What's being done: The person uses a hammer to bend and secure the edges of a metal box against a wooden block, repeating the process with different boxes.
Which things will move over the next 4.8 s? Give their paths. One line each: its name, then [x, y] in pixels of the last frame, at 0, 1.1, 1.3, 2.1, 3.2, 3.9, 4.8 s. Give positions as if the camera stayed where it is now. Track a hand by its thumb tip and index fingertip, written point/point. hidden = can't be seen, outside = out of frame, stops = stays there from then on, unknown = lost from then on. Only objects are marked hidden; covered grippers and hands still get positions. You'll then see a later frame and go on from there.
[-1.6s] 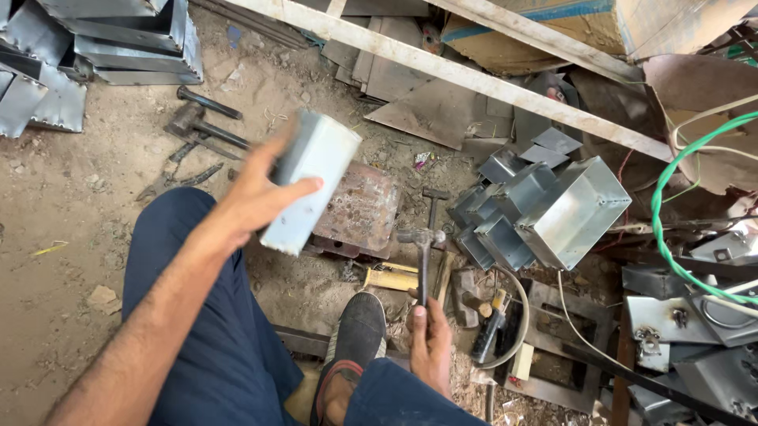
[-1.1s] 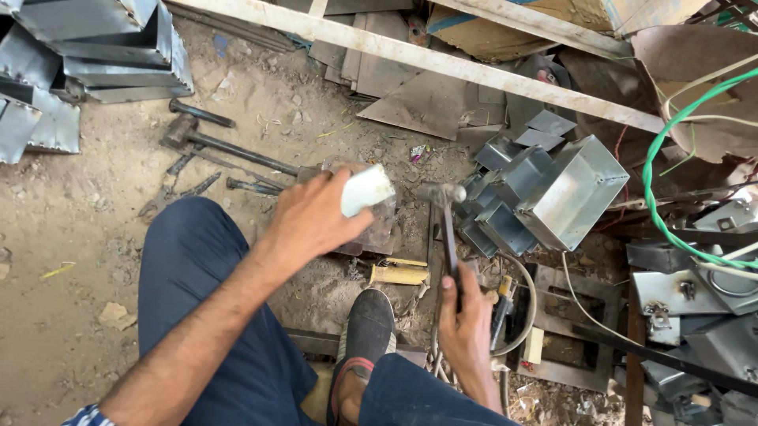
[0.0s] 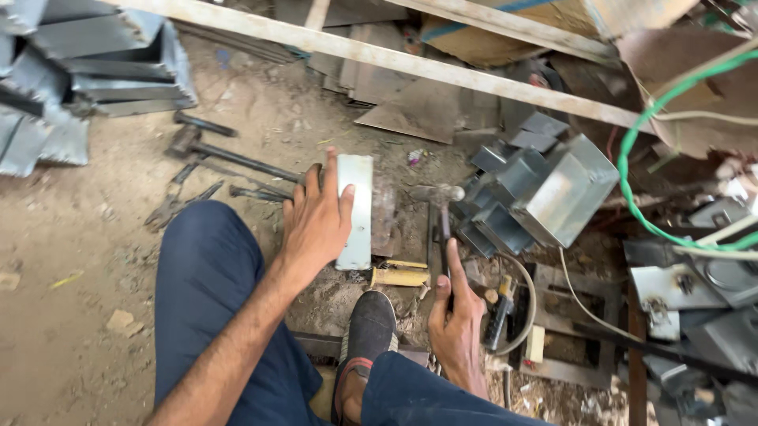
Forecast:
ball-peen hammer: [444, 225] [429, 240] [423, 259] [404, 279] [561, 340] stops
galvanized metal box: [353, 213] [362, 211] [363, 211] [330, 219] [435, 266] [564, 197] [579, 213]
left hand: [349, 190]/[326, 153] [356, 185]/[338, 147] [355, 185]/[337, 148] [300, 204]/[295, 200] [333, 251]/[364, 238] [321, 240]/[347, 226] [337, 227]/[351, 218]
right hand: [442, 276]/[454, 238] [431, 292]/[434, 252] [428, 308]/[432, 269] [401, 306]/[408, 282] [479, 292]/[481, 273] [613, 203]/[618, 192] outside

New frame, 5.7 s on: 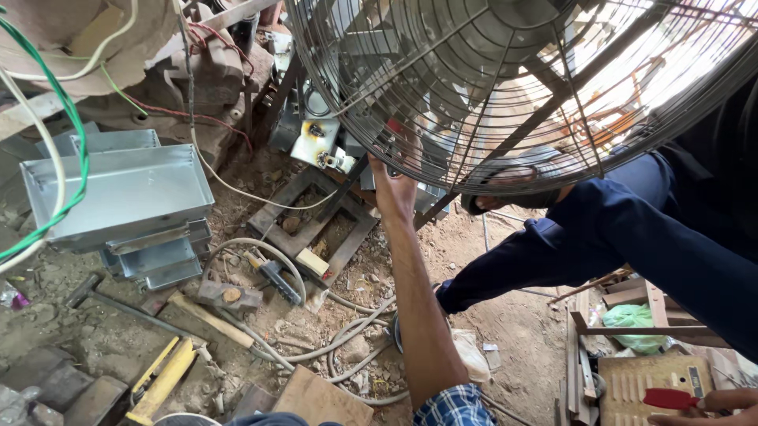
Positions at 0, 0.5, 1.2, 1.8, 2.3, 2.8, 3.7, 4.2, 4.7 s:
large wire-cage fan: [509, 53] [513, 55] [494, 45] [508, 99] [497, 74] [491, 68] outside [417, 6] [421, 12]
right hand: [376, 160]/[414, 131] [368, 157]/[412, 126] [343, 171]/[381, 161] [341, 179]/[351, 170] [354, 169]/[357, 176] [373, 173]/[372, 171] [410, 99]/[428, 78] [407, 98]/[419, 83] [413, 99]/[421, 86]

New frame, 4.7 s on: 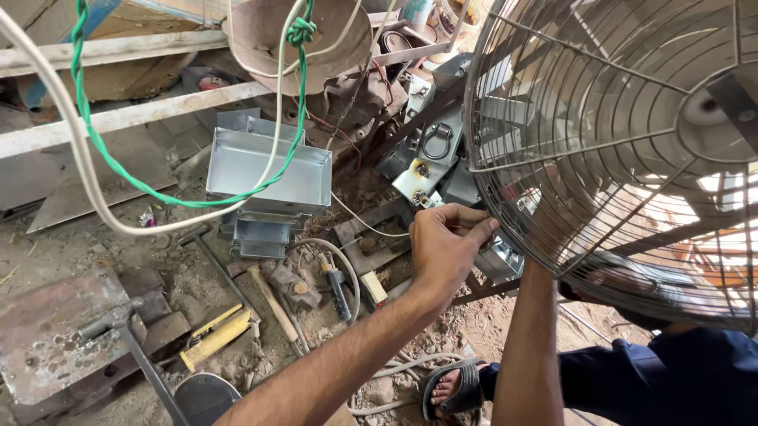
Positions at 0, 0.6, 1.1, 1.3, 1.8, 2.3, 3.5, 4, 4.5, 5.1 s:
large wire-cage fan: [646, 130] [667, 126] [660, 125] [661, 122] [641, 135] [633, 145] [613, 155] [594, 164] [593, 173] hidden
left hand: [495, 222]/[491, 219] [492, 219]/[494, 213] [488, 221]/[488, 214] [490, 220]/[491, 214] [503, 220]/[504, 214] [494, 219]/[493, 216] [490, 212]/[492, 211] [496, 224]/[498, 219] [497, 237]/[500, 233] outside
right hand: [554, 183]/[563, 173] [577, 186]/[582, 176] [582, 184]/[582, 172] [573, 186]/[572, 176] [572, 188]/[565, 178] [576, 191]/[564, 180] [586, 195]/[566, 189] [590, 194]/[575, 190] [589, 206]/[578, 206] outside/[127, 422]

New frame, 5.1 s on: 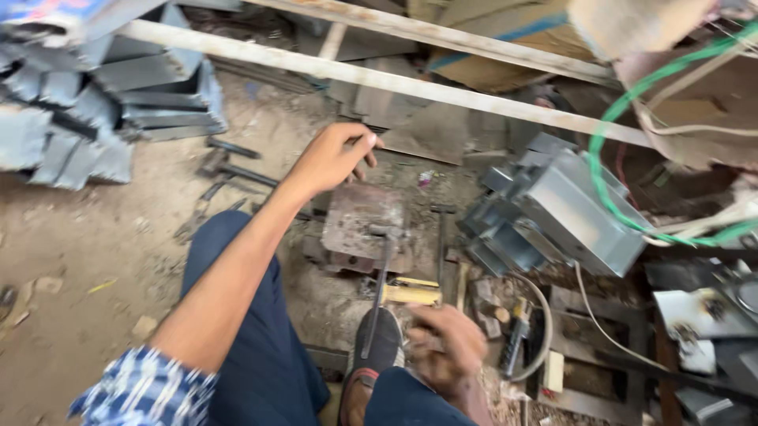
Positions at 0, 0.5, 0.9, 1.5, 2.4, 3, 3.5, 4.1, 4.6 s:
ball-peen hammer: [380, 282] [380, 282] [380, 282] [380, 282] [423, 262] [454, 299] [454, 279] [466, 296] [473, 305]
galvanized metal box: hidden hidden hidden hidden [153, 122] [379, 186] [379, 197] [387, 195] [390, 195]
left hand: [374, 148]/[380, 155] [295, 135]/[305, 140] [277, 121]/[285, 118] [100, 62]/[131, 75] [156, 159]/[169, 164] [351, 226]/[331, 192] [348, 238]/[328, 195] [349, 208]/[350, 203] [371, 229]/[349, 201]
right hand: [418, 328]/[424, 308] [272, 358]/[275, 281] [300, 300]/[288, 274] [397, 249]/[401, 237] [420, 286]/[415, 279] [451, 331]/[439, 329] [449, 313]/[441, 313] [457, 331]/[459, 326] [464, 328]/[458, 332]

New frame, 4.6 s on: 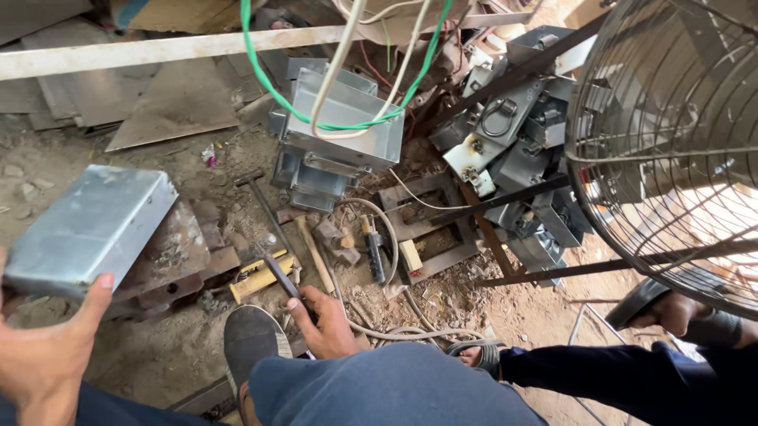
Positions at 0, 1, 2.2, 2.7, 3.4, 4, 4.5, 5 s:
ball-peen hammer: [281, 278] [308, 279] [314, 300] [311, 300] [313, 298] [314, 302] [221, 313] hidden
galvanized metal box: [92, 231] [90, 267] [105, 248] [104, 248] [110, 245] [114, 248] [76, 259] [77, 282]
left hand: [102, 288]/[28, 280] [19, 325]/[44, 307] [59, 297]/[56, 279] [60, 297]/[58, 282] [65, 295]/[62, 282] [65, 298]/[62, 281] [34, 313]/[31, 299] [19, 335]/[9, 322]
right hand: [289, 302]/[290, 306] [293, 307]/[297, 314] [286, 316]/[289, 310] [285, 314]/[287, 313] [285, 315]/[285, 315] [290, 317]/[292, 322] [279, 311]/[283, 298] [269, 255]/[269, 248]

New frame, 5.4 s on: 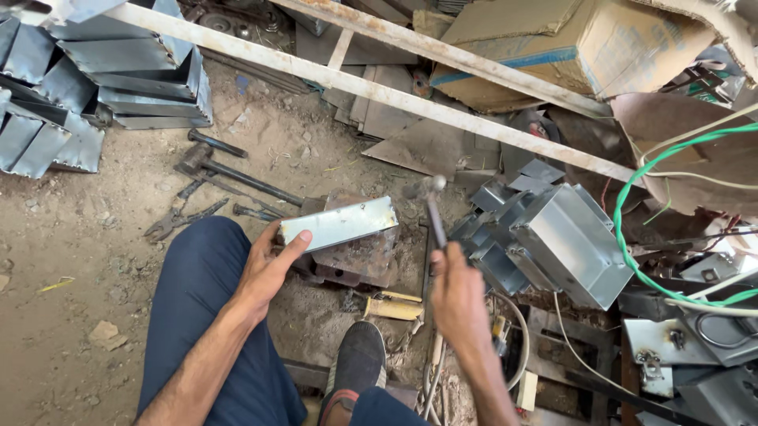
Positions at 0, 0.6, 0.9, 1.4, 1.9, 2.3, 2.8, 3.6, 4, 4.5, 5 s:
ball-peen hammer: [436, 220] [463, 218] [464, 237] [491, 257] [433, 321] [431, 309] [457, 232] [439, 284] [421, 285] [447, 263] [424, 262]
galvanized metal box: [339, 225] [339, 222] [337, 221] [340, 215] [354, 221] [357, 244] [264, 244] [292, 197] [254, 186] [350, 202] [359, 204]
left hand: [306, 234]/[300, 221] [305, 234]/[296, 219] [305, 235]/[294, 220] [310, 232]/[299, 220] [327, 211]/[314, 204] [359, 279]/[343, 203] [288, 283]/[251, 211] [337, 233]/[263, 178] [309, 217]/[207, 183] [372, 240]/[310, 178] [372, 244]/[323, 177]
right hand: [441, 254]/[437, 263] [463, 255]/[461, 263] [446, 263]/[443, 265] [457, 273]/[456, 271] [425, 352]/[429, 346] [425, 343]/[441, 335] [435, 260]/[433, 262] [443, 302]/[428, 311] [422, 281]/[415, 287] [441, 300]/[432, 320] [441, 300]/[443, 310]

